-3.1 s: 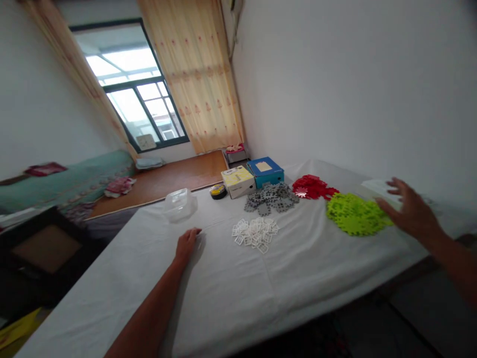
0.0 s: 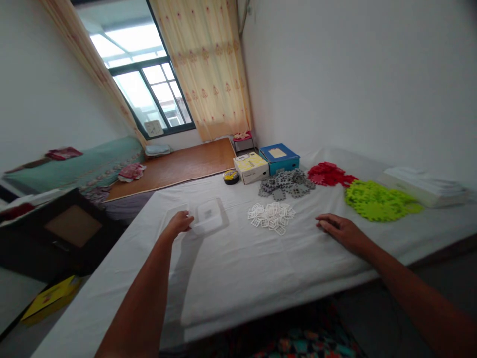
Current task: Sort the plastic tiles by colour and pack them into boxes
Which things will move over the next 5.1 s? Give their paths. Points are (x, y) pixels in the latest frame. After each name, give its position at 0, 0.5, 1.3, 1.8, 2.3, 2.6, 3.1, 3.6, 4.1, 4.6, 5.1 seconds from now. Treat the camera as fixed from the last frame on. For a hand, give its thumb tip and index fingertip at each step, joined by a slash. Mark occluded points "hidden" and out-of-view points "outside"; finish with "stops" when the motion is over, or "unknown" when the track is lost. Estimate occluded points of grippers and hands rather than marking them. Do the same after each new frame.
clear plastic container: (209, 217) (223, 223) (225, 223) (225, 223) (223, 223) (224, 223) (230, 227) (229, 231) (228, 228) stops
bunch of lime green tiles: (379, 201) (379, 201) (371, 191) (363, 189) (361, 190) (362, 184) (238, 201) (227, 219) stops
left hand: (193, 219)/(191, 217) (209, 219)/(208, 215) (210, 221)/(209, 216) (210, 221)/(209, 216) (210, 221)/(210, 217) (211, 221)/(210, 216) (214, 222)/(214, 216) (214, 223)/(215, 216) (213, 222)/(213, 215) stops
right hand: (321, 225)/(315, 221) (347, 201)/(359, 180) (354, 200)/(351, 187) (364, 193)/(363, 180) (363, 192)/(358, 184) (356, 183)/(358, 172) (230, 197)/(234, 189) (225, 190)/(223, 190) (316, 190)/(319, 178) (346, 186)/(356, 173) (348, 196)/(346, 182)

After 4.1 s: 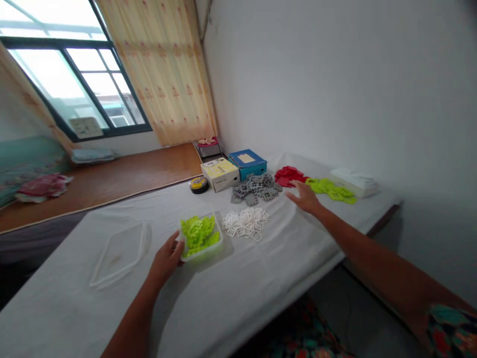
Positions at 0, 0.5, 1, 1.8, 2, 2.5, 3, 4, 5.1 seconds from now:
bunch of lime green tiles: (326, 188) (317, 187) (316, 191) (323, 183) (329, 180) (258, 187) (201, 232) stops
right hand: (287, 192)/(288, 181) (307, 187)/(313, 175) (310, 195)/(307, 184) (321, 186)/(322, 174) (324, 183)/(329, 172) (253, 192)/(251, 177) (194, 230)/(188, 204) (330, 205)/(334, 188) (335, 206)/(332, 199)

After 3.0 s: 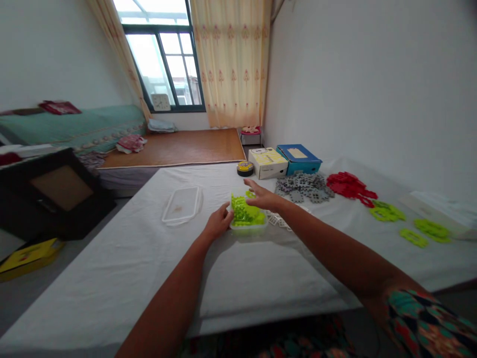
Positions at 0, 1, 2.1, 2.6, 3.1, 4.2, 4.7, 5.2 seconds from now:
bunch of lime green tiles: (427, 232) (419, 229) (407, 228) (300, 198) (245, 210) (248, 208) stops
bunch of lime green tiles: (387, 212) (387, 212) (387, 212) (387, 212) (387, 212) (382, 206) (386, 215) (336, 197)
right hand: (245, 204)/(241, 180) (398, 230)/(409, 212) (406, 232)/(402, 223) (295, 206)/(291, 196) (248, 205)/(239, 197) (377, 216)/(377, 200) (378, 220)/(380, 209) (327, 209)/(329, 198)

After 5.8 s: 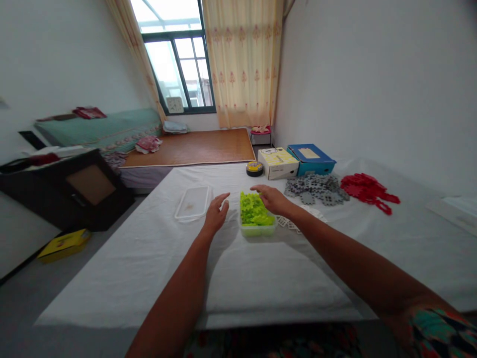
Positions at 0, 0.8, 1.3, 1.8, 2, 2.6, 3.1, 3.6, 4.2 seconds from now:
clear plastic container: (258, 223) (258, 223) (258, 223) (258, 223) (258, 223) (258, 223) (258, 223) (257, 217) (310, 205)
clear plastic lid: (193, 203) (193, 203) (193, 203) (197, 200) (196, 199) (249, 191) (257, 208) (258, 207) (313, 196)
left hand: (229, 202)/(232, 195) (250, 212)/(254, 210) (250, 198)/(251, 196) (211, 210)/(197, 202) (209, 210)/(203, 208) (227, 201)/(229, 203) (240, 216)/(236, 214) (247, 215)/(244, 209) (308, 212)/(294, 199)
right hand: (261, 196)/(250, 191) (254, 202)/(248, 198) (269, 193)/(263, 187) (290, 218)/(281, 211) (297, 220)/(286, 216) (302, 222)/(292, 219) (287, 217)/(281, 211) (271, 218)/(275, 201) (346, 213)/(336, 199)

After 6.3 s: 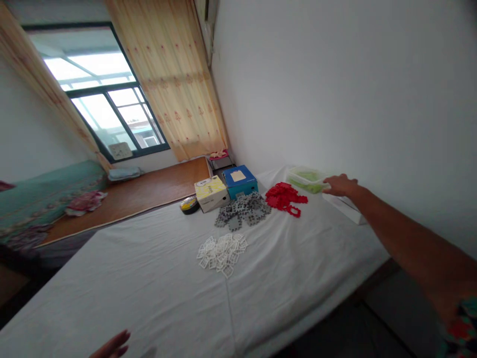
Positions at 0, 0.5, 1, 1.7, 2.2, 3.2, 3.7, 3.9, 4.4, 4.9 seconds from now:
turquoise shoebox: (241, 188) (241, 188) (241, 188) (241, 188) (241, 188) (240, 190) (240, 189) (240, 189) (204, 187) (164, 279)
blue shoebox lid: (238, 176) (238, 176) (238, 176) (238, 176) (238, 176) (244, 174) (241, 173) (242, 172) (216, 164) (177, 237)

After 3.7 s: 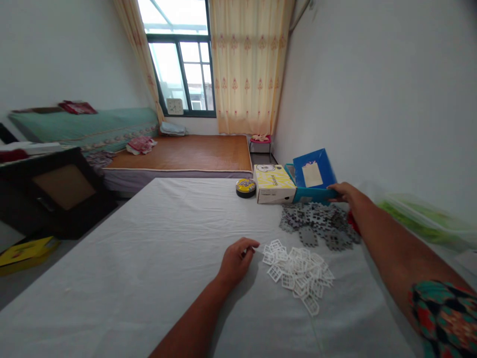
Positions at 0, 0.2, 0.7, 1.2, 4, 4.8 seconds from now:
turquoise shoebox: (311, 191) (310, 190) (287, 177) (241, 276) (244, 259) (244, 258)
blue shoebox lid: (314, 171) (315, 170) (305, 152) (248, 224) (160, 271) (160, 271)
bunch of red tiles: (354, 222) (354, 222) (354, 222) (354, 222) (374, 225) (374, 225)
left hand: (250, 250)/(260, 248) (250, 251)/(259, 248) (235, 229)/(243, 220) (201, 249)/(198, 231) (223, 238)/(224, 226) (223, 237)/(224, 226)
right hand: (322, 185)/(329, 186) (323, 185)/(330, 185) (319, 185)/(320, 182) (278, 246)/(279, 247) (361, 229)/(360, 212) (367, 233)/(366, 217)

